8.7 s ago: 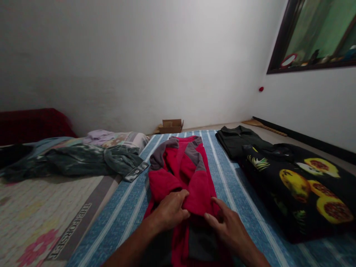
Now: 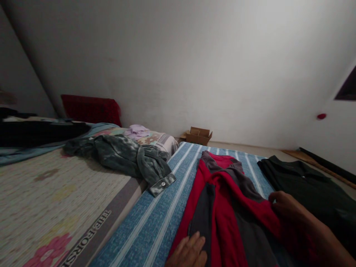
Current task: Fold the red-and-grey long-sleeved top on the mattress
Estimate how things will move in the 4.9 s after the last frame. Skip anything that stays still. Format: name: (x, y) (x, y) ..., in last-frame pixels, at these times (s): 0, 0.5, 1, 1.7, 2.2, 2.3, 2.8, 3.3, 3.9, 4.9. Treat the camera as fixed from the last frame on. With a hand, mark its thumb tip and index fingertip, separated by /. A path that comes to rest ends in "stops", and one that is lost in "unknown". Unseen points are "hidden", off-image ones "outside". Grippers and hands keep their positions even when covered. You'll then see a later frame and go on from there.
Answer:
red-and-grey long-sleeved top: (225, 208) (224, 210) (226, 213) (230, 219) (229, 224) (230, 224) (230, 233) (230, 228) (225, 225) (225, 228)
right hand: (274, 204)/(268, 205) (249, 183)/(247, 187) (247, 205)/(244, 202) (249, 203)/(252, 206) (256, 164)/(254, 167) (257, 164)/(258, 167) (265, 195)/(263, 189) (271, 239)/(270, 231) (213, 177)/(216, 176) (214, 175)/(215, 177)

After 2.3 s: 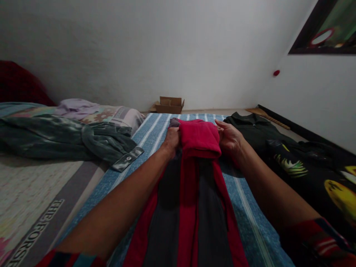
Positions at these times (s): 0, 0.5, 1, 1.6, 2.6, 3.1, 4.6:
red-and-grey long-sleeved top: (191, 177) (188, 183) (190, 179) (190, 178) (191, 180) (190, 183) (190, 202)
left hand: (188, 129)/(183, 136) (194, 151)/(191, 157) (175, 220)/(185, 201) (185, 238)/(184, 214) (186, 248)/(186, 213) (180, 231)/(184, 209) (182, 238)/(185, 217)
right hand: (213, 122)/(213, 125) (216, 146)/(215, 142) (220, 176)/(221, 171) (177, 143)/(181, 142) (179, 142)/(180, 143) (216, 194)/(217, 187) (217, 227)/(214, 207)

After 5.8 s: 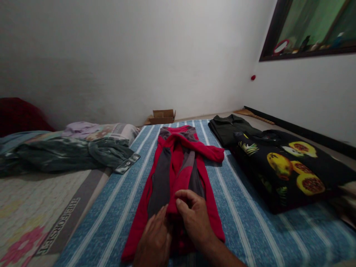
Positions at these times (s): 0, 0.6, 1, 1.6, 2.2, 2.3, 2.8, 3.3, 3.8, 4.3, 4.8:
left hand: (167, 230)/(175, 213) (167, 210)/(165, 201) (160, 202)/(161, 201) (158, 196)/(158, 194) (172, 213)/(175, 204) (174, 216)/(177, 205) (163, 205)/(167, 200) (162, 201)/(165, 207) (163, 202)/(165, 205) (164, 207)/(169, 203) (169, 212)/(170, 204)
right hand: (177, 201)/(173, 198) (165, 201)/(159, 197) (169, 216)/(162, 200) (190, 240)/(184, 223) (192, 234)/(187, 229) stops

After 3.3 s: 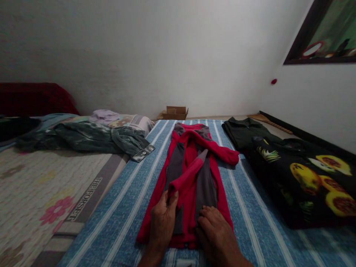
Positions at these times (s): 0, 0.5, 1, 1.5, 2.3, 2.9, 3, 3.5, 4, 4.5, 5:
left hand: (178, 191)/(178, 197) (178, 192)/(178, 196) (179, 197)/(183, 194) (183, 203)/(183, 196) (176, 196)/(179, 200) (172, 192)/(173, 204) (172, 192)/(174, 203) (179, 198)/(181, 195) (183, 201)/(185, 195) (189, 210)/(191, 202) (197, 221)/(195, 217)
right hand: (201, 228)/(196, 225) (199, 227)/(196, 223) (202, 229)/(196, 225) (202, 229)/(197, 225) (201, 227)/(196, 223) (202, 227)/(197, 223) (202, 227)/(197, 224) (202, 228)/(196, 224) (202, 228)/(196, 224) (202, 229)/(196, 224) (197, 216)/(194, 222)

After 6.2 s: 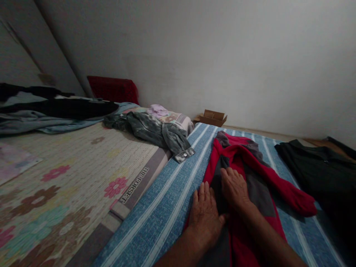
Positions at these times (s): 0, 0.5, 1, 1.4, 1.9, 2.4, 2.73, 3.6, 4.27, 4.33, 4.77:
red-and-grey long-sleeved top: (238, 194) (238, 194) (238, 194) (238, 194) (238, 194) (238, 194) (238, 194) (238, 194) (236, 177) (236, 177) (233, 175)
left hand: (227, 212)/(212, 189) (223, 207)/(211, 185) (222, 203)/(210, 182) (219, 202)/(210, 182) (223, 207)/(211, 185) (224, 208)/(212, 187) (225, 220)/(215, 192) (225, 175)/(222, 169) (222, 155)/(224, 155) stops
right hand: (224, 179)/(221, 176) (224, 187)/(220, 182) (262, 210)/(252, 203) (242, 207)/(234, 200) (279, 230)/(265, 223) (220, 193)/(215, 185) (220, 196)/(218, 181) (218, 209)/(218, 185) (261, 152)/(261, 155) (263, 149)/(265, 152) (243, 148)/(246, 152)

